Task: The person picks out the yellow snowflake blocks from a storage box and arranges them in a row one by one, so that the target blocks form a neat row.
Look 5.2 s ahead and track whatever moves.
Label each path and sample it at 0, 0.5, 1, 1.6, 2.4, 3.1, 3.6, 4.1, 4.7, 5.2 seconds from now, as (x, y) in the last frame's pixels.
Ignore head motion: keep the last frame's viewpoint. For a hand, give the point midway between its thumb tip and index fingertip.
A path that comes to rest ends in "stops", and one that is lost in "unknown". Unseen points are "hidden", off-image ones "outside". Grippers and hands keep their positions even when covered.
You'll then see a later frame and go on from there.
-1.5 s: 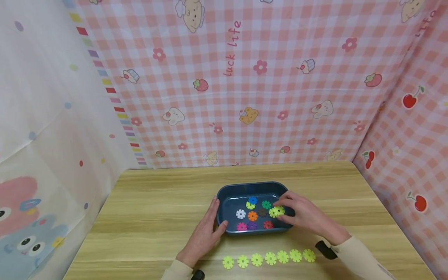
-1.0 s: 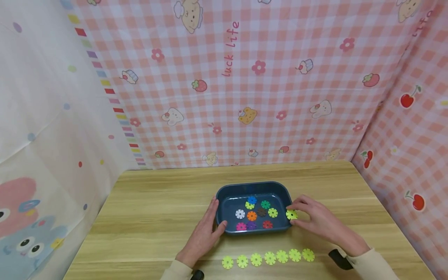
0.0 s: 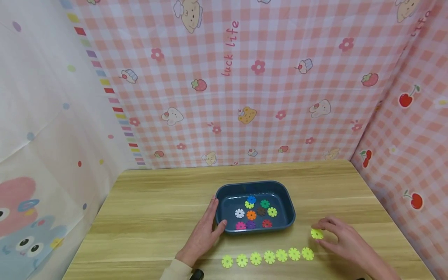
yellow snowflake block: (317, 233) (321, 245) (322, 251) stops
right hand: (309, 231) (312, 242) (312, 249) (311, 249) (310, 245) (292, 215) (273, 207) (258, 203) (249, 203) (244, 206)

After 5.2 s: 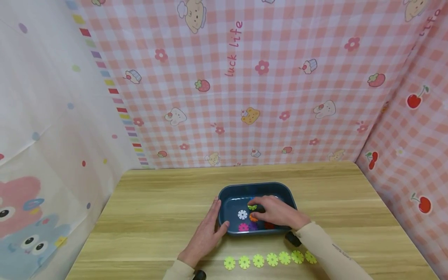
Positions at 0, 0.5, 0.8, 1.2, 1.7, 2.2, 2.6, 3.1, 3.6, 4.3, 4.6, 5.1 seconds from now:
yellow snowflake block: (252, 207) (247, 208) (247, 208) (247, 208) (247, 208) (247, 208) (247, 208) (246, 208) (244, 208) (245, 206) (246, 202) (250, 196)
right hand: (247, 207) (246, 211) (249, 207) (253, 193) (242, 197) (242, 202) (242, 205) (242, 207) (240, 207) (241, 204) (242, 201) (246, 195)

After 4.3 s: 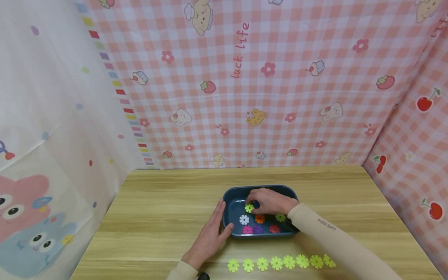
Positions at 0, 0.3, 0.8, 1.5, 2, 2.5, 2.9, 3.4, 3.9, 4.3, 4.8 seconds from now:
yellow snowflake block: (249, 208) (250, 204) (255, 198) (266, 202) (274, 205) (284, 207) (295, 211) (307, 217) (319, 223) (329, 229) (341, 239)
right hand: (246, 206) (247, 203) (251, 197) (263, 200) (270, 203) (279, 205) (288, 209) (301, 215) (313, 221) (322, 226) (334, 236)

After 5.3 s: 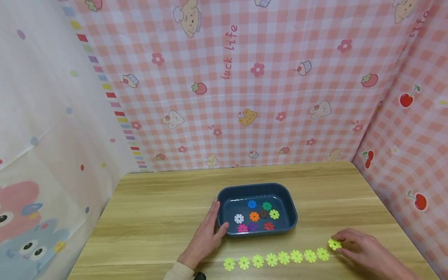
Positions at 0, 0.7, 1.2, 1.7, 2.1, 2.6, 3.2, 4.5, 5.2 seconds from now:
yellow snowflake block: (335, 244) (335, 252) stops
yellow snowflake block: (274, 214) (274, 214) (274, 214) (274, 214) (274, 214) (274, 214) (274, 214) (264, 210) (262, 214)
right hand: (328, 241) (330, 248) (329, 248) (320, 226) (294, 212) (275, 208) (262, 211) (258, 209) (258, 211)

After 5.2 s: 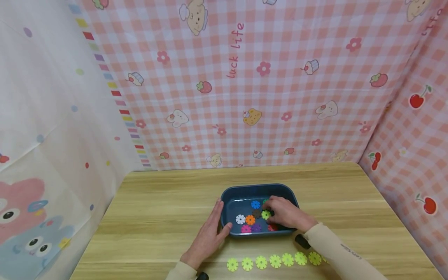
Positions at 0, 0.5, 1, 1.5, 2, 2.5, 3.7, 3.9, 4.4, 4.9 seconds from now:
yellow snowflake block: (266, 215) (266, 216) (265, 215) (266, 211) (274, 210) (289, 213) (333, 234) (338, 237) (351, 248) (356, 255)
right hand: (262, 212) (262, 214) (261, 213) (262, 210) (269, 209) (283, 211) (325, 233) (330, 236) (343, 245) (345, 248)

